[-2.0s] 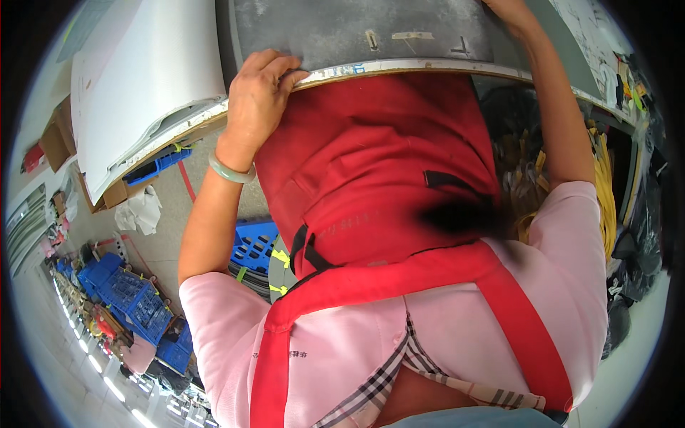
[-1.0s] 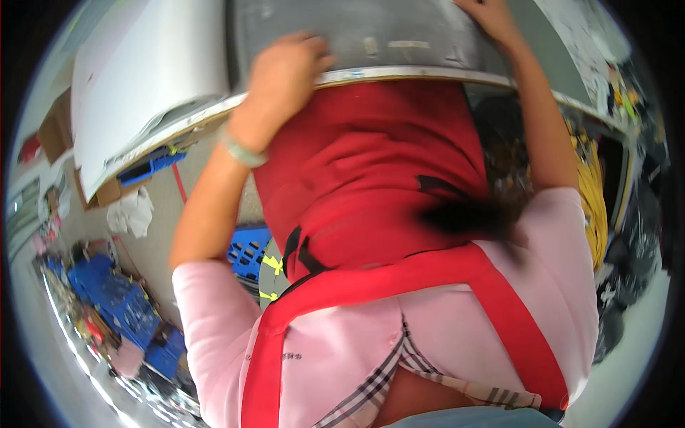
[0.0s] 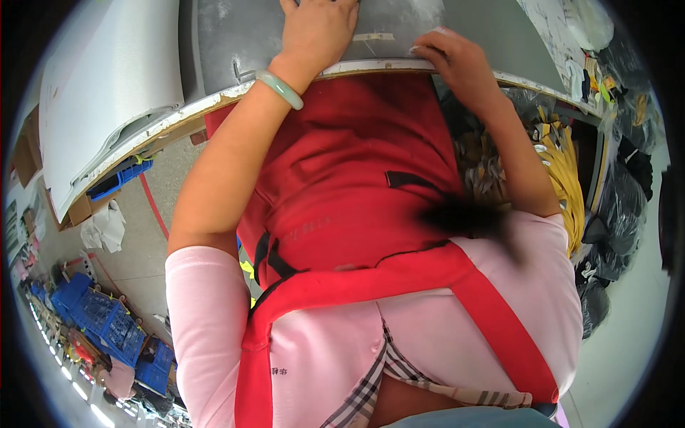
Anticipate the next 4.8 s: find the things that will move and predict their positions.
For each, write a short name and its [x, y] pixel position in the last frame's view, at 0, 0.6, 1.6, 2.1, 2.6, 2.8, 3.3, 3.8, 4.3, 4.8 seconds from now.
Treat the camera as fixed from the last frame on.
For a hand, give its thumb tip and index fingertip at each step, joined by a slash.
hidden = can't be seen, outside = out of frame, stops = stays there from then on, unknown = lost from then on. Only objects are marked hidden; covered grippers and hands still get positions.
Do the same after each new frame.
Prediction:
white tailor's chalk: [417, 49] [435, 29] outside hidden hidden hidden outside [249, 54] [254, 60] [268, 32]
left hand: [353, 7]/outside [353, 8]/outside [352, 12]/outside [361, 13]/outside [367, 12]/outside [368, 11]/outside [368, 8]/outside [374, 18]/outside [375, 11]/outside [365, 5]/outside
right hand: [418, 49]/[418, 40] [432, 30]/[433, 28] outside outside outside outside outside [247, 60]/[256, 55] [256, 66]/[256, 56] [273, 32]/[275, 26]

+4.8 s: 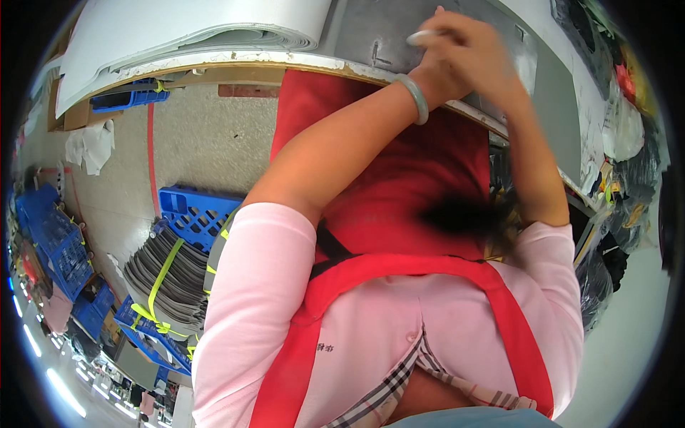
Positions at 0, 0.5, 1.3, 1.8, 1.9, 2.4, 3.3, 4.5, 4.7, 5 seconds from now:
gray marking template with slots: [444, 27] [454, 39] [476, 37] [473, 39] [470, 38] [460, 37] [456, 37] [465, 38] [503, 45] [493, 36]
white tailor's chalk: [418, 37] [543, 64] hidden hidden hidden hidden hidden hidden hidden [572, 109]
gray fabric sheet with white backing: [554, 102] [554, 102] [466, 91] [463, 89] [464, 89] [460, 87] [458, 82] [467, 90] [416, 59] [575, 124]
left hand: [486, 62]/[492, 45] [484, 62]/[486, 45] [439, 86]/[442, 75] [432, 79]/[438, 70] [433, 78]/[438, 72] [429, 79]/[435, 72] [427, 76]/[431, 72] [455, 95]/[469, 90] [517, 121]/[528, 116] [519, 99]/[525, 86]
right hand: [427, 42]/[423, 36] [545, 65]/[540, 65] [572, 81]/[564, 68] [563, 82]/[555, 66] [562, 82]/[552, 64] [549, 76]/[540, 61] [546, 77]/[537, 63] [549, 80]/[542, 66] [579, 101]/[571, 84] [571, 115]/[566, 100]

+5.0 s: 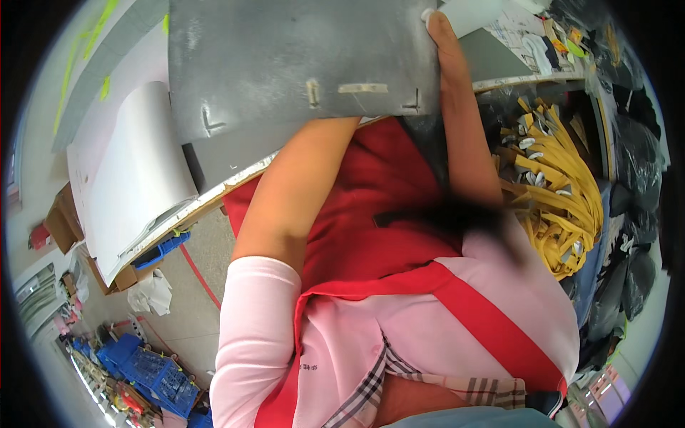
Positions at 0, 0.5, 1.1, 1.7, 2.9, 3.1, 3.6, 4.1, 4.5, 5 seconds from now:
gray marking template with slots: [305, 48] [354, 26] [304, 70] [287, 99] [287, 101] [286, 100] [281, 91] stops
white tailor's chalk: [427, 15] [456, 30] [382, 14] hidden hidden hidden [365, 27] [373, 94] [373, 96] [376, 75]
gray fabric sheet with white backing: [460, 19] [184, 93] [139, 170] stops
left hand: [382, 63]/[376, 48] [92, 124]/[94, 128] [104, 244]/[95, 249] [249, 169]/[242, 156] [244, 170]/[240, 163] [246, 169]/[241, 163] [310, 89]/[309, 88] [307, 85]/[304, 68] stops
right hand: [431, 22]/[418, 14] [452, 31]/[430, 30] [380, 13]/[378, 9] [357, 30]/[367, 31] [352, 33]/[364, 34] [353, 33]/[366, 34] [361, 29]/[365, 28] [372, 95]/[371, 88] [373, 98]/[372, 88] [371, 76]/[375, 74]

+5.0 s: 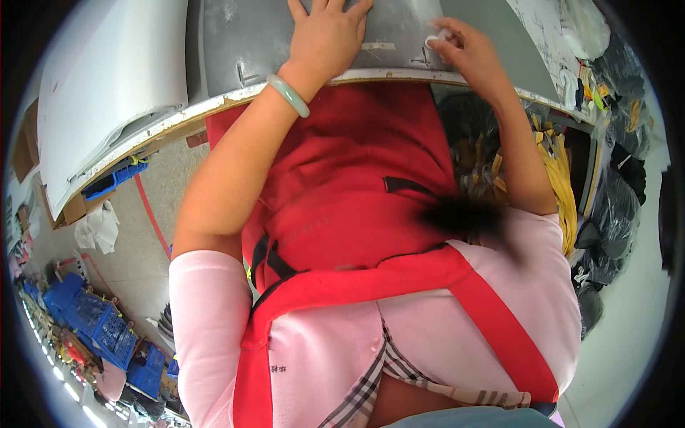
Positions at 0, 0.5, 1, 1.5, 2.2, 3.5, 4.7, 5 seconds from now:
gray marking template with slots: [330, 13] [330, 13] [330, 13] [330, 13] [330, 13] [330, 13] outside outside
white tailor's chalk: [435, 40] outside outside outside hidden [261, 68] outside outside
gray fabric sheet with white backing: [512, 43] [512, 43] [512, 43] [512, 43] [512, 43] [512, 43] [512, 43] [363, 49]
left hand: [363, 20]/[362, 1] [359, 24]/[364, 3] [360, 24]/[364, 3] [366, 26]/[368, 5] [371, 23]/[365, 5] [387, 26]/[379, 1] [396, 114]/[411, 103] [321, 66]/[324, 53]
right hand: [431, 38]/[432, 38] outside outside outside outside [261, 68]/[264, 61] outside outside

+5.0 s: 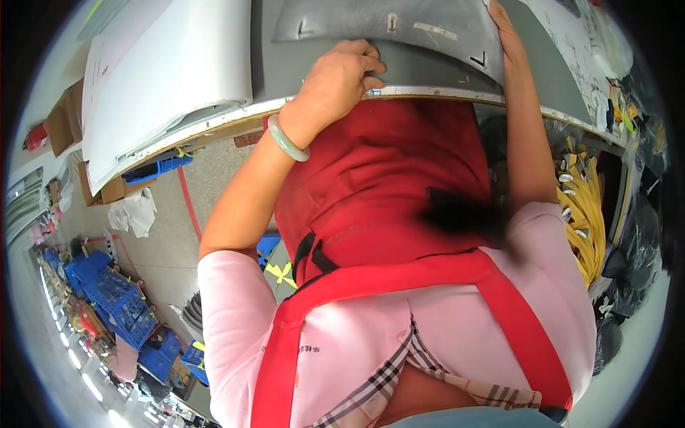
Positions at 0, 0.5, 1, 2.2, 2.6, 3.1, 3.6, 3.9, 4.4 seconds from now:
gray marking template with slots: [398, 13] outside outside [376, 33] [375, 42] [376, 44] [376, 43] stops
white tailor's chalk: [489, 3] outside [584, 23] hidden hidden hidden hidden hidden [470, 13]
gray fabric sheet with white backing: [412, 66] [385, 58] [245, 2] [179, 56] stops
left hand: [375, 79]/[379, 67] [488, 75]/[498, 65] outside [318, 90]/[312, 69] [317, 91]/[309, 79] [317, 91]/[310, 83] [314, 92]/[308, 83] [317, 92]/[309, 84] [378, 70]/[370, 62]
right hand: [489, 1]/outside outside [578, 20]/outside [465, 8]/[471, 16] [465, 10]/[469, 17] [464, 12]/[469, 18] [461, 12]/[468, 18] [461, 12]/[471, 19] [468, 13]/[474, 18]

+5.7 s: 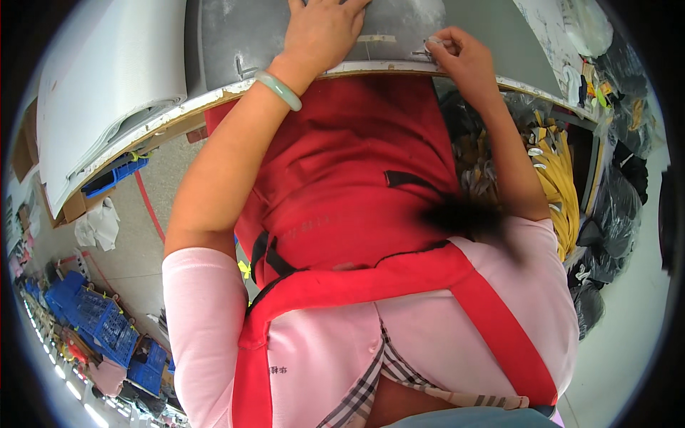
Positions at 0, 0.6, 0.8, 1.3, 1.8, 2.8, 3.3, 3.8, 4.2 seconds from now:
white tailor's chalk: [432, 42] outside outside outside outside outside [250, 49] [263, 54] [262, 42]
left hand: [361, 12]/outside [358, 16]/outside [359, 18]/outside [361, 18]/outside [365, 17]/outside [371, 12]/outside [377, 18]/outside [359, 10]/outside [374, 13]/outside
right hand: [430, 44]/[433, 41] outside outside outside outside outside [248, 56]/[259, 51] [266, 54]/[267, 47] [260, 48]/[264, 41]

